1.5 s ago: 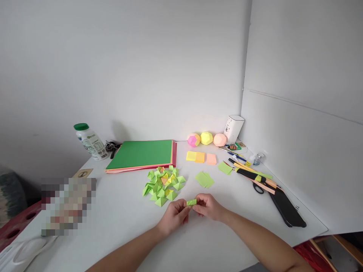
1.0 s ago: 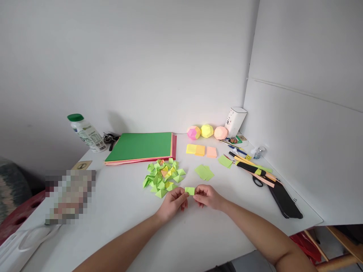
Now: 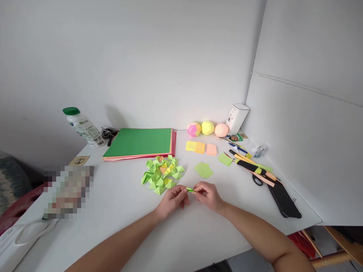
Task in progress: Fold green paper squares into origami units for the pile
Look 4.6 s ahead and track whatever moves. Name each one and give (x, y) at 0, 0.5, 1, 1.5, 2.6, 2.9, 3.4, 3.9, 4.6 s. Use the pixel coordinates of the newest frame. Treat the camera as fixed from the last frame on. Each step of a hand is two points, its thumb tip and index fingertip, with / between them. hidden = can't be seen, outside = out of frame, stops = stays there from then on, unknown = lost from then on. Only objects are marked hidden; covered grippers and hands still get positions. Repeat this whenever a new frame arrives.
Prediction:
left hand: (188, 188)/(188, 196) (188, 187)/(191, 188) (190, 192)/(194, 189) (190, 195)/(195, 188) (190, 197)/(192, 187) (190, 196)/(192, 188) (190, 196)/(193, 191) (190, 194)/(192, 190) (190, 192)/(183, 195)
right hand: (194, 193)/(196, 194) (192, 194)/(190, 200) (192, 195)/(191, 196) (192, 193)/(193, 193) (194, 199)/(195, 199) (195, 198)/(195, 197) (196, 198)/(197, 199) (196, 198)/(197, 198) (195, 200)/(196, 202)

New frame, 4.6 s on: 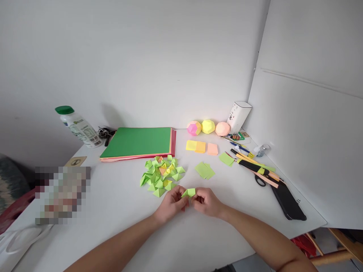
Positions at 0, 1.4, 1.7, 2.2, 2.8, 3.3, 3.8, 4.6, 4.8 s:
green folded paper unit: (190, 193) (192, 194) (192, 193) (192, 195) (192, 197) (190, 197) (190, 193) (195, 179) (190, 169)
left hand: (191, 195)/(183, 198) (191, 197)/(190, 192) (190, 198)/(192, 191) (190, 201)/(192, 190) (189, 201)/(191, 193) (188, 192)/(191, 193) (187, 190)/(190, 190) (194, 211)/(200, 197) (197, 234)/(205, 200)
right hand: (195, 203)/(197, 204) (192, 201)/(192, 203) (192, 198)/(194, 199) (192, 202)/(193, 188) (195, 203)/(191, 191) (194, 198)/(191, 198) (195, 193)/(191, 193) (202, 181)/(201, 183) (197, 168)/(195, 169)

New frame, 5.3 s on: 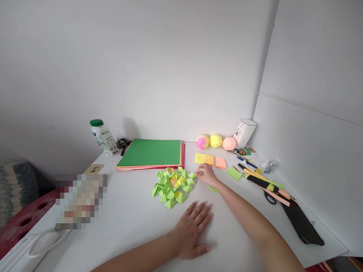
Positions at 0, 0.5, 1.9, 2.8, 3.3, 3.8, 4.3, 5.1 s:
green paper square: (212, 184) (211, 183) (216, 180) (203, 204) (204, 207) stops
left hand: (212, 251)/(214, 215) (209, 252)/(215, 215) (207, 236)/(214, 215) (201, 202)/(201, 206) (201, 204)/(202, 214) (203, 208)/(202, 212) stops
right hand: (197, 175)/(196, 176) (209, 188)/(209, 178) (214, 180)/(212, 182) (206, 215)/(204, 216) (209, 207)/(206, 214) (207, 208)/(205, 209) (206, 207)/(206, 211) (207, 206)/(205, 212)

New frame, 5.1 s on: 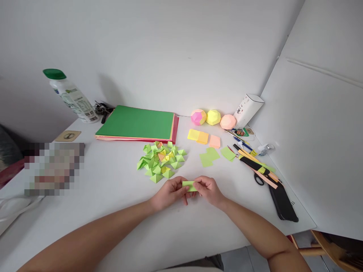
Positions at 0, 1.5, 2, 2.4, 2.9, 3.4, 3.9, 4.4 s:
right hand: (195, 184)/(193, 188) (196, 181)/(196, 188) (197, 181)/(196, 189) (196, 181)/(197, 189) (190, 192)/(192, 193) (195, 192)/(194, 193) (199, 183)/(199, 184) (193, 192)/(192, 192)

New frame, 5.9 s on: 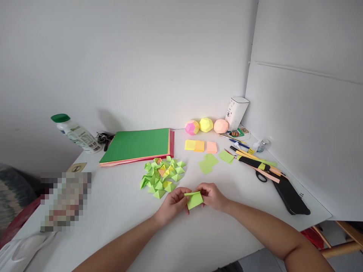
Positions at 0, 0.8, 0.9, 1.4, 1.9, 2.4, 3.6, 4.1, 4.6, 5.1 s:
green paper square: (194, 199) (189, 193) (189, 192) (192, 192) (191, 189) (192, 190) (190, 190) stops
left hand: (191, 196)/(191, 195) (189, 191)/(188, 197) (189, 191)/(189, 197) (191, 197)/(193, 199) (192, 196)/(192, 198) (192, 196)/(191, 199) (190, 193)/(190, 195) (191, 194)/(191, 198) (192, 196)/(190, 201) (191, 195)/(189, 203)
right hand: (195, 198)/(195, 195) (195, 203)/(192, 204) (195, 201)/(192, 202) (195, 196)/(197, 198) (194, 195)/(197, 198) (194, 195)/(197, 197) (194, 191)/(198, 198) (194, 191)/(198, 199) (194, 191)/(198, 200) (193, 195)/(196, 200)

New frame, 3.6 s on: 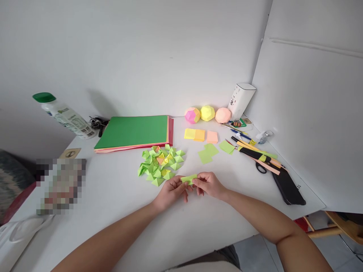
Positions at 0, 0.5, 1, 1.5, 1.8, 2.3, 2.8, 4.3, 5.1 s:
left hand: (189, 182)/(189, 184) (190, 183)/(190, 187) (191, 185)/(189, 190) (191, 184)/(188, 192) (190, 184)/(188, 193) (190, 185)/(188, 193) (191, 186)/(190, 191) (188, 182)/(184, 183) (188, 181)/(189, 184)
right hand: (193, 181)/(198, 187) (194, 181)/(198, 189) (194, 180)/(197, 189) (193, 184)/(195, 189) (193, 182)/(196, 188) (194, 180)/(196, 189) (192, 189)/(193, 190) (195, 181)/(196, 184) (194, 182)/(194, 185)

